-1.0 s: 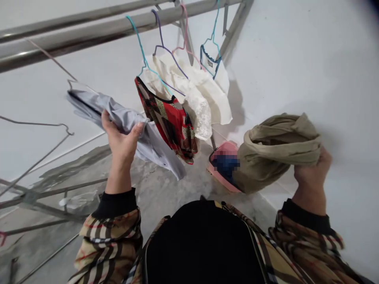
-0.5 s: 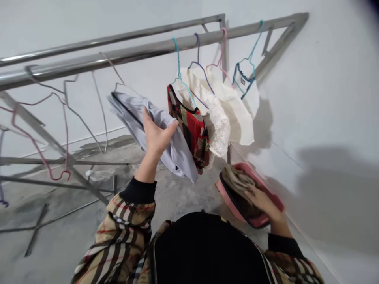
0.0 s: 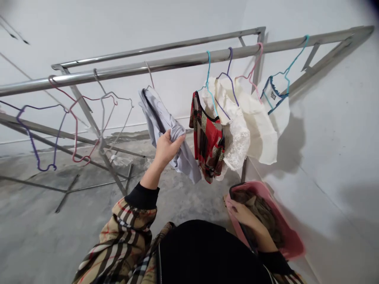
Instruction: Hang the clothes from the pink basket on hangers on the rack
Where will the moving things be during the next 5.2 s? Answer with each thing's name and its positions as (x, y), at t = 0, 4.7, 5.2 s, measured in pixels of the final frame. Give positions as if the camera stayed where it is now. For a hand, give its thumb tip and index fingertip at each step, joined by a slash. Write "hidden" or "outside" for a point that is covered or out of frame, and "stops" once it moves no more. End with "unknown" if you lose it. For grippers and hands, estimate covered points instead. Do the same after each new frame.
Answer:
pale blue-grey garment: (169, 134) (259, 190) hidden
red plaid garment: (207, 140) outside (286, 198)
white lace garment: (232, 133) (231, 113) (233, 115)
pale pink hanger: (153, 88) (195, 88) (195, 88)
left hand: (182, 136)/(178, 135) (252, 129)/(242, 121) (238, 131)/(231, 126)
right hand: (229, 208)/(225, 202) outside (262, 201)/(266, 193)

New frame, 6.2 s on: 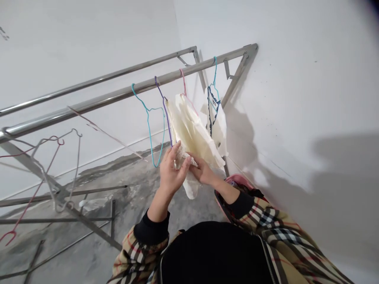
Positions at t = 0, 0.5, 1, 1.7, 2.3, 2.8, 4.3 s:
white lace garment: (185, 158) (184, 167) (176, 168) (179, 163) (172, 170) (182, 168) (199, 204)
dark purple hanger: (167, 114) (172, 115) (171, 116) (171, 117) (169, 116) (169, 116) (157, 118)
left hand: (189, 157)/(181, 142) (183, 154)/(179, 144) (181, 151)/(183, 150) (181, 151)/(183, 151) (178, 150)/(180, 150) (177, 152)/(180, 151) (148, 144)/(146, 141)
right hand: (185, 166)/(182, 153) (193, 160)/(187, 161) (193, 161)/(186, 160) (181, 161)/(179, 152) (184, 160)/(189, 161) (181, 160)/(179, 150) (205, 180)/(205, 178)

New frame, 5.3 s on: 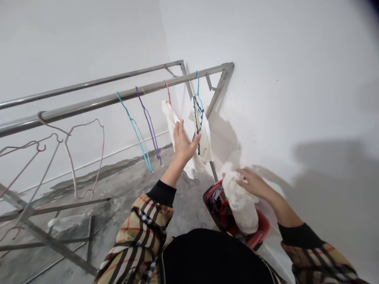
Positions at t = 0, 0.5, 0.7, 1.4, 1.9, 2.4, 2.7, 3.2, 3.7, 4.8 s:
white lace garment: (240, 199) (227, 204) stops
plain cream garment: (181, 138) (193, 145) (193, 150) (186, 159) (181, 145) (179, 144) (180, 143) (184, 143) (188, 156) (234, 191)
bright pink hanger: (170, 103) (172, 106) (172, 109) (172, 115) (174, 118) (176, 124) (178, 125) (175, 124) (151, 119) (172, 123)
left hand: (200, 135)/(184, 120) (198, 138)/(189, 141) (199, 140)/(189, 139) (195, 161)/(185, 166) (188, 163)/(191, 164) (188, 168)/(192, 164) (192, 173)/(198, 167) (185, 161)/(186, 157) (126, 135)/(111, 116) unknown
right hand: (238, 181)/(236, 173) (224, 193)/(219, 188) (222, 191)/(216, 186) (212, 185)/(207, 179) (191, 163)/(189, 156) (192, 159)/(191, 164) (196, 161)/(194, 166) (196, 165)/(196, 169) (202, 163)/(200, 165) (249, 183)/(243, 180)

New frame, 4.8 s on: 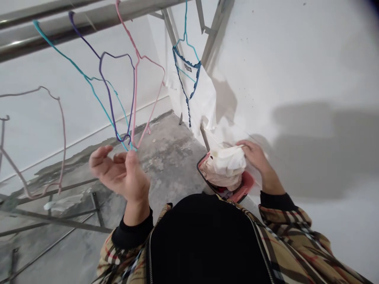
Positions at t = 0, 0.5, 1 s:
right hand: (244, 151)/(237, 148) (222, 178)/(218, 174) (228, 179)/(222, 178)

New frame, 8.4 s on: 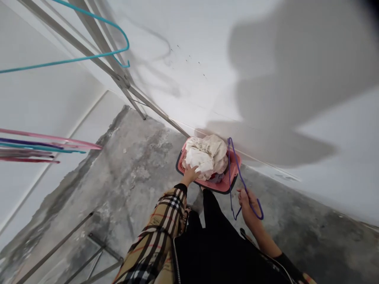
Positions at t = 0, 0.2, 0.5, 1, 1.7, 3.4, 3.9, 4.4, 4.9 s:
white top with blue trim: (199, 159) (199, 159) (199, 161) (198, 196) (159, 253) (172, 251) (143, 254) (128, 278) outside
violet hanger: (221, 183) (220, 172) (218, 162) (202, 180) outside outside outside outside outside
left hand: (201, 172)/(198, 166) (201, 164)/(199, 163) (203, 167)/(203, 161) (172, 216)/(173, 190) outside (152, 272)/(148, 256) outside unknown

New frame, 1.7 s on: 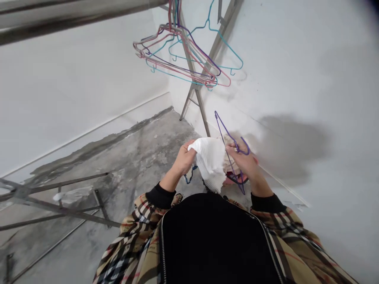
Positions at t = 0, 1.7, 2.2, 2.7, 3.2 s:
white top with blue trim: (209, 160) (207, 175) (187, 170) (176, 177) (163, 186)
violet hanger: (231, 150) (205, 150) (209, 155) (201, 171) (192, 187)
left hand: (201, 146)/(204, 145) (183, 189)/(183, 180) (142, 166)/(144, 167) unknown
right hand: (226, 147)/(228, 146) (210, 163)/(208, 158) (212, 162)/(210, 158) unknown

